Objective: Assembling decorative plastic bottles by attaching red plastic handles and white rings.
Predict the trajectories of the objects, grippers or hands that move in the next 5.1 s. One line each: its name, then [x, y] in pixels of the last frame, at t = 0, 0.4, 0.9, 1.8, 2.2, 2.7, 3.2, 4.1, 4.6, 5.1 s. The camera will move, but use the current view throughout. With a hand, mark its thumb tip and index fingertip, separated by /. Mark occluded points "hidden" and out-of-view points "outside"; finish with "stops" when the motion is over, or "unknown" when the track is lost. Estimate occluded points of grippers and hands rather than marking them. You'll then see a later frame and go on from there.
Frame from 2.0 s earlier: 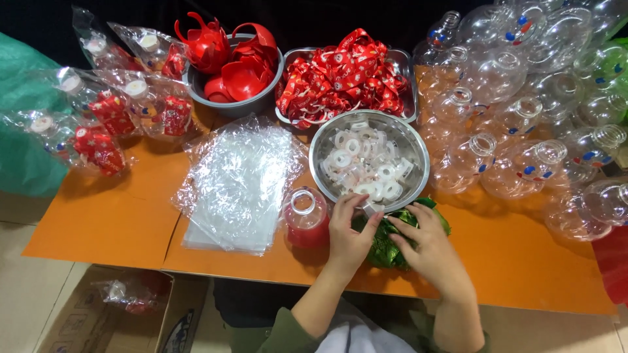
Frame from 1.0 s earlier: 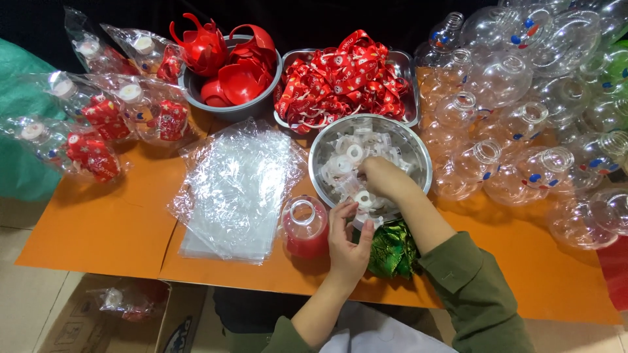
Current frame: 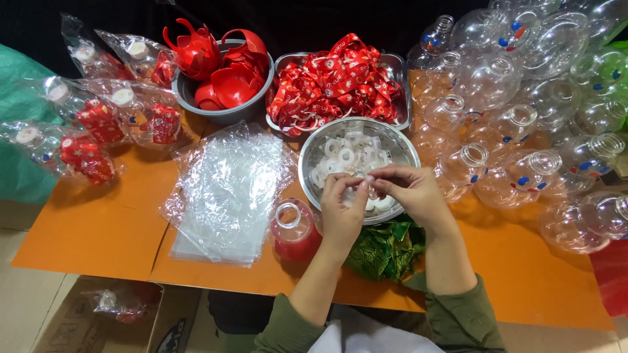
translucent white ring cap: [355, 187] [357, 182] [355, 182] [361, 184] [354, 184] [358, 190] [365, 203] [371, 203] stops
small white plastic plug: [369, 179] [365, 176] [374, 176] [372, 181] [359, 182] [377, 177] [371, 210] [382, 214] [385, 216] [379, 212]
left hand: [366, 183]/[365, 182] [358, 178]/[363, 177] [353, 177]/[361, 180] [362, 183]/[365, 181] [351, 183]/[360, 186] [352, 192]/[357, 175] [358, 211]/[350, 199] [370, 213]/[368, 198] [371, 217]/[370, 207] [368, 215]/[369, 205]
right hand: [373, 182]/[371, 175] [376, 183]/[371, 171] [386, 175]/[378, 163] [374, 179]/[382, 174] [360, 183]/[360, 175] [379, 175]/[375, 168] [372, 212]/[377, 207] [381, 206]/[381, 205] [386, 205]/[382, 206] [375, 210]/[389, 185]

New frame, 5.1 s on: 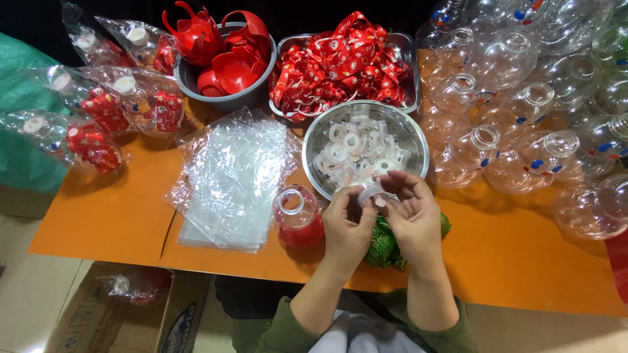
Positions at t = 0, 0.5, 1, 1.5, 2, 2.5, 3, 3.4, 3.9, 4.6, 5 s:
small white plastic plug: [381, 201] [391, 196] [386, 197] [391, 199] [385, 197] [376, 196] [386, 201] [395, 199] [382, 202] [375, 205] hidden
left hand: [370, 204]/[371, 194] [374, 203]/[371, 195] [377, 204]/[374, 198] [373, 200]/[372, 195] [368, 198]/[368, 189] [370, 198]/[366, 191] [381, 203]/[372, 191] [390, 209]/[374, 185] [371, 200]/[362, 182] [371, 210]/[363, 190] [370, 209]/[366, 191]
right hand: [377, 199]/[391, 173] [378, 198]/[385, 172] [378, 199]/[382, 176] [375, 197]/[378, 174] [370, 192]/[375, 173] [379, 188]/[375, 187] [386, 193]/[386, 196] [397, 188]/[392, 190] [380, 196]/[381, 196] [382, 197]/[376, 199] [386, 196]/[374, 202]

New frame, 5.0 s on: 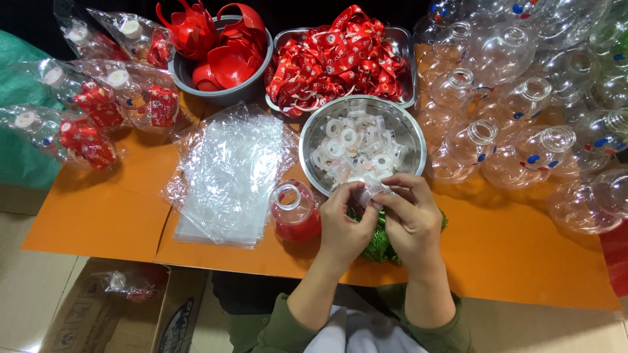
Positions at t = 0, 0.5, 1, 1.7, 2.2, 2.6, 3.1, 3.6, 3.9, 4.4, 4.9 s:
small white plastic plug: hidden hidden hidden [385, 200] [402, 205] [397, 203] [386, 201] [384, 198] [381, 199] [375, 200] [369, 200]
left hand: [370, 204]/[366, 186] [371, 200]/[358, 184] [373, 203]/[366, 188] [377, 198]/[367, 187] [390, 208]/[369, 182] [392, 212]/[372, 184] [385, 206]/[368, 186] [376, 203]/[368, 188] [382, 209]/[376, 191] [372, 198]/[366, 182] [370, 196]/[354, 187]
right hand: [386, 191]/[375, 197] [381, 185]/[377, 188] [381, 191]/[372, 194] [384, 192]/[374, 186] [404, 189]/[395, 190] [399, 187]/[388, 192] [394, 188]/[386, 191] [385, 188]/[388, 190] [385, 193]/[395, 176] [380, 197]/[381, 178] [379, 197]/[381, 197]

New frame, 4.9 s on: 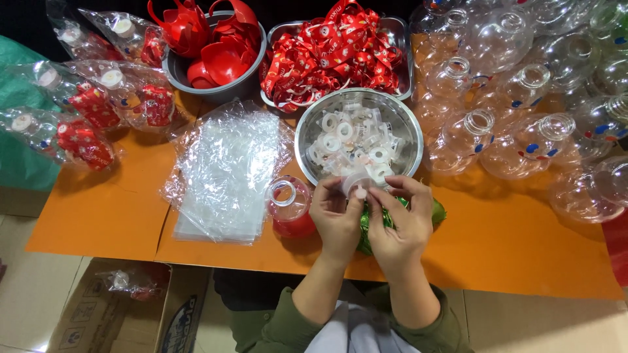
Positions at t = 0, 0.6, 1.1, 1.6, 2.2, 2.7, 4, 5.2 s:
translucent white ring cap: [356, 184] [362, 189] [364, 190] [361, 182] [360, 185] [358, 185] [362, 187] [370, 194]
left hand: [362, 189]/[346, 181] [367, 194]/[353, 188] [365, 193]/[360, 190] [360, 183]/[360, 186] [360, 186]/[356, 185] [361, 187]/[359, 188] [360, 188]/[362, 186] [371, 198]/[373, 194]
right hand: [369, 189]/[370, 190] [370, 197]/[362, 196] [375, 216]/[365, 196] [370, 206]/[363, 185] [371, 186]/[370, 183] [373, 184]/[369, 187] [372, 187]/[370, 189] [379, 198]/[376, 197]

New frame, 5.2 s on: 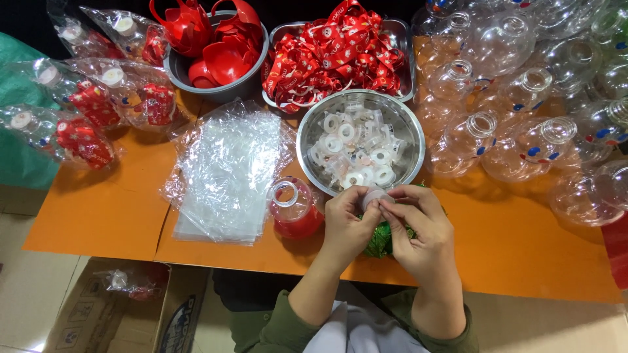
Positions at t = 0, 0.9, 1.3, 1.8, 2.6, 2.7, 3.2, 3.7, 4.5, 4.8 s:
translucent white ring cap: [376, 199] [382, 196] [381, 194] [381, 192] [381, 196] [382, 195] [368, 193] [365, 189] [377, 191] [379, 195]
left hand: [376, 202]/[378, 198] [374, 202]/[377, 188] [378, 204]/[375, 186] [382, 204]/[375, 186] [383, 207]/[379, 195] [386, 209]/[382, 196] [374, 204]/[367, 192] [368, 202]/[363, 188] [370, 207]/[365, 190] [380, 213]/[372, 188]
right hand: [386, 203]/[382, 202] [386, 200]/[387, 199] [389, 194]/[390, 190] [389, 192]/[389, 191] [392, 192]/[390, 196] [393, 192]/[391, 197] [384, 189]/[377, 195] [379, 188]/[377, 189] [383, 190]/[386, 195] [382, 194]/[398, 186]

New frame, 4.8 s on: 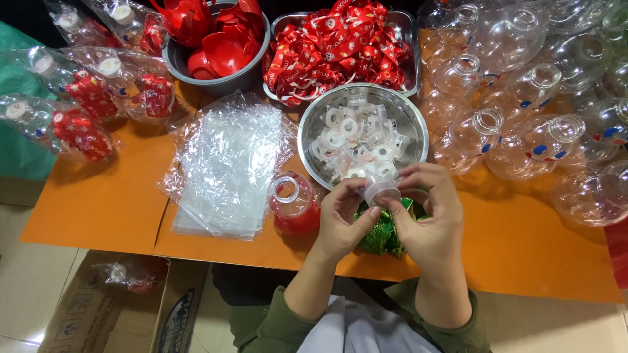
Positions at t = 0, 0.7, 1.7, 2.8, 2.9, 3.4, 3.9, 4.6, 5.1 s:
translucent white ring cap: [381, 191] [381, 187] [373, 189] [374, 189] [372, 189] [376, 192] [373, 190] [371, 170] [350, 195]
left hand: [381, 209]/[373, 183] [378, 198]/[374, 184] [371, 193]/[368, 186] [375, 190]/[369, 186] [373, 189]/[368, 186] [378, 195]/[374, 186] [374, 192]/[370, 186] [362, 176]/[360, 153] [362, 192]/[368, 169]
right hand: [383, 190]/[400, 182] [379, 194]/[389, 168] [377, 193]/[383, 172] [377, 193]/[384, 177] [376, 193]/[383, 176] [384, 197]/[388, 179] [378, 196]/[383, 178] [375, 190]/[394, 158] [372, 211]/[380, 185]

